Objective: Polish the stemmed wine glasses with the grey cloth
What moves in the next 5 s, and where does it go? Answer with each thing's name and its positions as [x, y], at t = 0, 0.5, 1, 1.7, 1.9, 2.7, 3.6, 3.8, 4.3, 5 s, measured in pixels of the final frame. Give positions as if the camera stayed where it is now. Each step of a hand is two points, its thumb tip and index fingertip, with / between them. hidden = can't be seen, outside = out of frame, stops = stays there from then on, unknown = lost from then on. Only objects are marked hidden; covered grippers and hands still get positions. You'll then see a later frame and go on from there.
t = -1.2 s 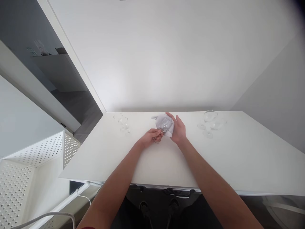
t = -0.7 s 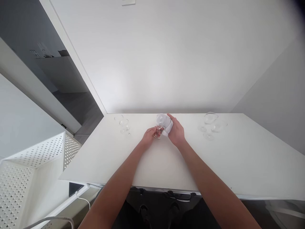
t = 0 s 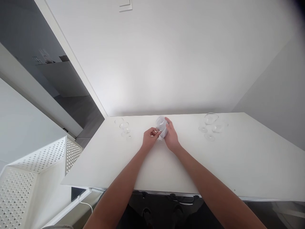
grey cloth: [163, 128] [163, 129] [164, 128] [161, 129] [164, 126] [170, 120] [159, 136] stops
clear stemmed wine glass: [161, 126] [159, 126] [162, 128] [159, 127] [161, 126] [165, 126] [154, 128] [153, 129] [152, 129] [151, 128]
left hand: [161, 132]/[159, 133] [160, 131]/[157, 136] [159, 131]/[161, 134] [160, 132]/[156, 133] [160, 132]/[156, 134] [161, 132]/[162, 134] [153, 126]/[152, 123] stops
right hand: [168, 123]/[165, 118] [171, 122]/[166, 118] [173, 121]/[167, 118] [171, 122]/[165, 118] [171, 122]/[167, 118] [173, 121]/[169, 117] [157, 131]/[155, 133] [155, 133]/[159, 134] [159, 132]/[156, 135] [157, 135]/[161, 134]

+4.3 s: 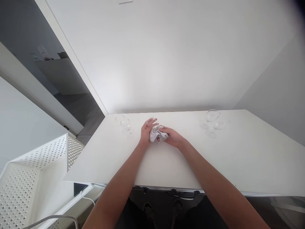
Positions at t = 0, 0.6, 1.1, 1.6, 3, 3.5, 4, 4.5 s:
grey cloth: [158, 134] [158, 132] [159, 133] [171, 121] [169, 129] [163, 139] [161, 139] [183, 140]
clear stemmed wine glass: [152, 125] [151, 125] [152, 124] [149, 123] [151, 125] [154, 125] [159, 123] [191, 117]
left hand: [152, 122]/[154, 119] [153, 122]/[154, 118] [154, 123]/[155, 120] [151, 123]/[147, 119] [157, 126]/[150, 119] [158, 127]/[152, 117] [160, 126]/[154, 117] [155, 123]/[156, 122]
right hand: [159, 129]/[157, 131] [158, 132]/[162, 131] [159, 131]/[161, 130] [173, 118]/[174, 116] [170, 124]/[169, 126] [165, 141]/[154, 134] [163, 141]/[155, 134] [182, 132]/[183, 128]

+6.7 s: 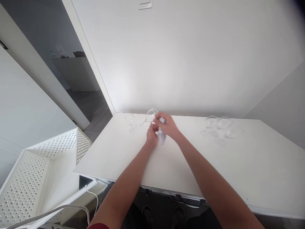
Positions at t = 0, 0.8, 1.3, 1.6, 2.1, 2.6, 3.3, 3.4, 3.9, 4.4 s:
grey cloth: [162, 132] [177, 130] [170, 132] [168, 140] [177, 126] [176, 126] [176, 128] [175, 128] [178, 127] [179, 127]
clear stemmed wine glass: [152, 118] [165, 125] [151, 122] [155, 123] [168, 125] [173, 126] [173, 129] [172, 129] [175, 128] [175, 128]
left hand: [150, 120]/[158, 125] [170, 130]/[167, 128] [161, 124]/[157, 123] [163, 125]/[159, 124] [168, 129]/[165, 122] [171, 134]/[168, 127] [171, 135]/[168, 133] [171, 135]/[168, 133] [171, 134]/[168, 131] [169, 134]/[168, 132]
right hand: [154, 120]/[156, 122] [186, 119]/[180, 116] [181, 128]/[171, 125] [172, 135]/[169, 136] [181, 123]/[183, 121] [178, 125]/[181, 115] [180, 123]/[176, 117] [178, 124]/[173, 118] [183, 121]/[177, 118] [184, 121]/[177, 119]

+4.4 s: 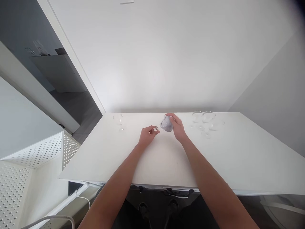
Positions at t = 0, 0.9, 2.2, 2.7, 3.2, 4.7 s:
grey cloth: [167, 124] [165, 127] [164, 127] [172, 119] [162, 121] [161, 119]
clear stemmed wine glass: [163, 125] [162, 128] [160, 128] [159, 123] [159, 123] [155, 121]
right hand: [171, 117]/[165, 116] [167, 120]/[162, 119] [166, 121]/[160, 121] [177, 115]/[175, 113] [172, 115]/[165, 113] [163, 122]/[162, 113]

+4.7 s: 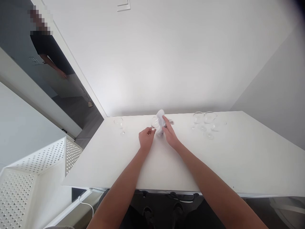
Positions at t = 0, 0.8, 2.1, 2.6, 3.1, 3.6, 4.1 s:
grey cloth: [162, 122] [161, 128] [158, 137] [158, 137] [163, 127] [162, 130] [163, 132]
clear stemmed wine glass: [156, 123] [159, 126] [152, 126] [151, 125] [149, 123] [153, 125] [153, 126]
left hand: [155, 130]/[154, 130] [158, 129]/[157, 130] [147, 125]/[149, 121] [148, 126]/[150, 120] [146, 126]/[140, 118] [156, 131]/[150, 121] [153, 129]/[148, 120]
right hand: [163, 125]/[162, 116] [167, 125]/[160, 119] [157, 132]/[158, 134] [158, 135]/[160, 133] [165, 125]/[170, 125] [163, 128]/[170, 129] [164, 127]/[167, 125]

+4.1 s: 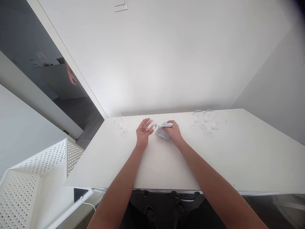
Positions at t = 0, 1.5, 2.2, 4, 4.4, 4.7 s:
grey cloth: [163, 131] hidden [192, 148] [162, 157] [163, 146] [168, 143]
clear stemmed wine glass: [151, 125] [200, 131] stops
left hand: [153, 129]/[147, 119] [156, 128]/[153, 121] [153, 129]/[156, 134] unknown
right hand: [163, 127]/[167, 124] [192, 150]/[184, 138] [194, 148]/[185, 142] [164, 143]/[163, 146] [168, 139]/[164, 137] [175, 133]/[166, 134]

